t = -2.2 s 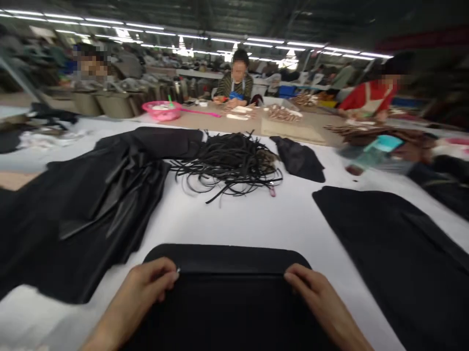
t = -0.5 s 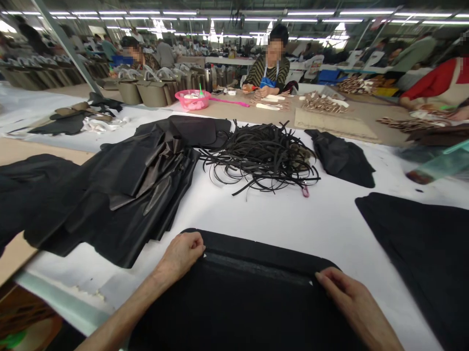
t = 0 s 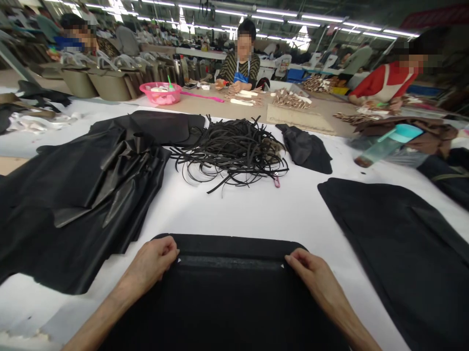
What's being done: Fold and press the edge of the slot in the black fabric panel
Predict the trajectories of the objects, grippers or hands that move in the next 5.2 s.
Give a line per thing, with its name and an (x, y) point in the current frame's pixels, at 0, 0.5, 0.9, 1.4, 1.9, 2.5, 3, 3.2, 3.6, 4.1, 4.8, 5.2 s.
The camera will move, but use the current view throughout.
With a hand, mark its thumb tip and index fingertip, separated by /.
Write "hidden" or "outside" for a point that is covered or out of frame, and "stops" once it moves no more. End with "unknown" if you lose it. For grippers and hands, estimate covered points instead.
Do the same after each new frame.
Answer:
black fabric panel with slot: (230, 304) (236, 300) (235, 302) (234, 304) (232, 303) (230, 305) (227, 302) (225, 302) (228, 301) (224, 310) (231, 317) (234, 325)
left hand: (180, 250)/(174, 259) (178, 248)/(171, 255) (176, 247)/(171, 255) (184, 255)/(198, 247) (213, 279)/(232, 257) (219, 273)/(238, 255) (179, 279)/(198, 255) (166, 277)/(187, 258) (168, 276)/(190, 255) (172, 278)/(191, 264) (219, 311)/(243, 301) unknown
right hand: (288, 256)/(296, 270) (292, 258)/(296, 271) (291, 259)/(296, 269) (289, 260)/(292, 267) (299, 255)/(297, 260) (254, 272)/(240, 259) (297, 282)/(274, 261) (295, 279)/(276, 259) (293, 277)/(275, 258) (273, 253)/(267, 252) (261, 229)/(262, 238) (267, 237)/(265, 245)

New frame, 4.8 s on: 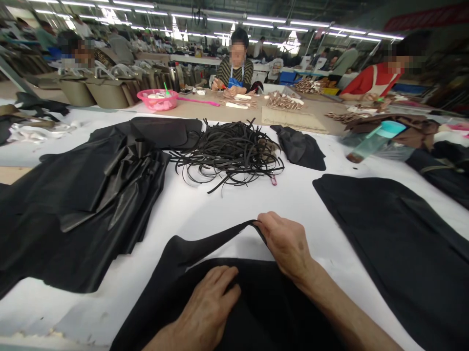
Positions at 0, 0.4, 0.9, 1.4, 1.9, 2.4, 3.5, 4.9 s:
black fabric panel with slot: (234, 304) (237, 308) (229, 301) (229, 300) (231, 298) (232, 306) (228, 300) (230, 296)
right hand: (258, 222)/(259, 231) (263, 228)/(263, 236) (255, 226)/(257, 226) (279, 268)/(271, 275) (276, 265)/(271, 272) (238, 267)/(232, 266) (236, 270)/(232, 271) (294, 275)/(279, 264)

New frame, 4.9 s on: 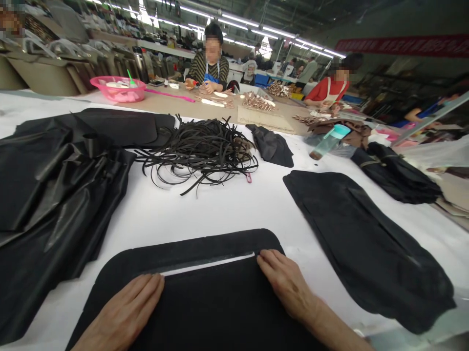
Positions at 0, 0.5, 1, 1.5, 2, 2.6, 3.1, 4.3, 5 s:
black fabric panel with slot: (205, 302) (205, 308) (198, 308) (200, 304) (205, 307) (205, 312) (201, 305) stops
left hand: (136, 304)/(173, 287) (134, 310)/(164, 287) (117, 304)/(140, 294) (114, 303)/(141, 281) (111, 317)/(154, 282) (113, 303)/(136, 284) (139, 286)/(159, 275) (143, 270)/(154, 271) (147, 266)/(155, 268)
right hand: (268, 268)/(255, 259) (275, 273)/(255, 259) (201, 288)/(185, 286) (170, 297)/(144, 280) (188, 299)/(177, 282) (258, 278)/(241, 269) (173, 274)/(165, 276) (189, 260)/(185, 267) (208, 252)/(206, 260)

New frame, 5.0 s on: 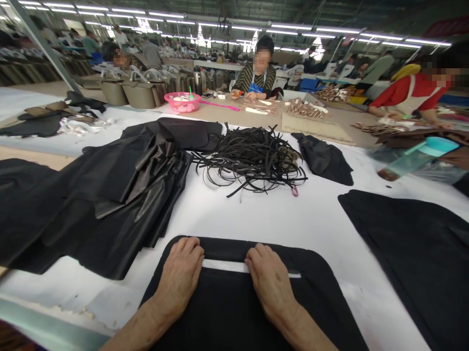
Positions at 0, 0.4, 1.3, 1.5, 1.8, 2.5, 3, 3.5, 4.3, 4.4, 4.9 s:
black fabric panel with slot: (244, 306) (243, 307) (242, 308) (244, 308) (244, 309) (244, 309) (247, 305) (248, 303) (249, 304) (249, 303) (252, 301)
left hand: (201, 255)/(205, 259) (200, 252)/(203, 259) (210, 279)/(220, 260) (217, 280)/(233, 258) (217, 277)/(234, 257) (231, 278)/(244, 267) (223, 279)/(244, 264) (230, 278)/(245, 263) (253, 277)/(268, 263) (257, 279)/(269, 266) (261, 281)/(277, 265)
right hand: (251, 259)/(249, 266) (251, 257)/(250, 264) (253, 255)/(251, 261) (253, 256)/(252, 261) (253, 255)/(252, 261) (256, 261)/(251, 259) (290, 266)/(288, 270) (291, 261)/(291, 269) (291, 260)/(289, 265) (290, 260)/(288, 265) (301, 268)/(297, 262)

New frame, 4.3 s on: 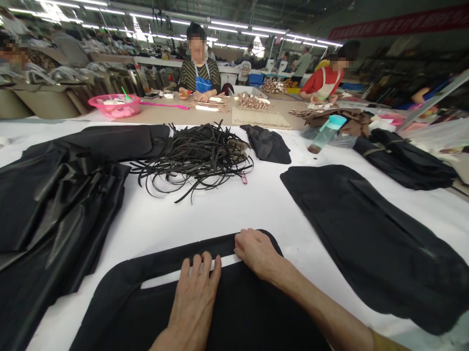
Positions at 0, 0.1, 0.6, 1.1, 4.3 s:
black fabric panel with slot: (201, 305) (201, 305) (203, 301) (204, 300) (206, 295)
left hand: (204, 277)/(219, 257) (208, 277)/(221, 259) (213, 277)/(228, 255) (226, 271)/(238, 252) (178, 297)/(201, 278)
right hand: (239, 245)/(239, 250) (239, 246)/(239, 251) (249, 249)/(244, 245) (255, 248)/(252, 250) (254, 246)/(249, 249)

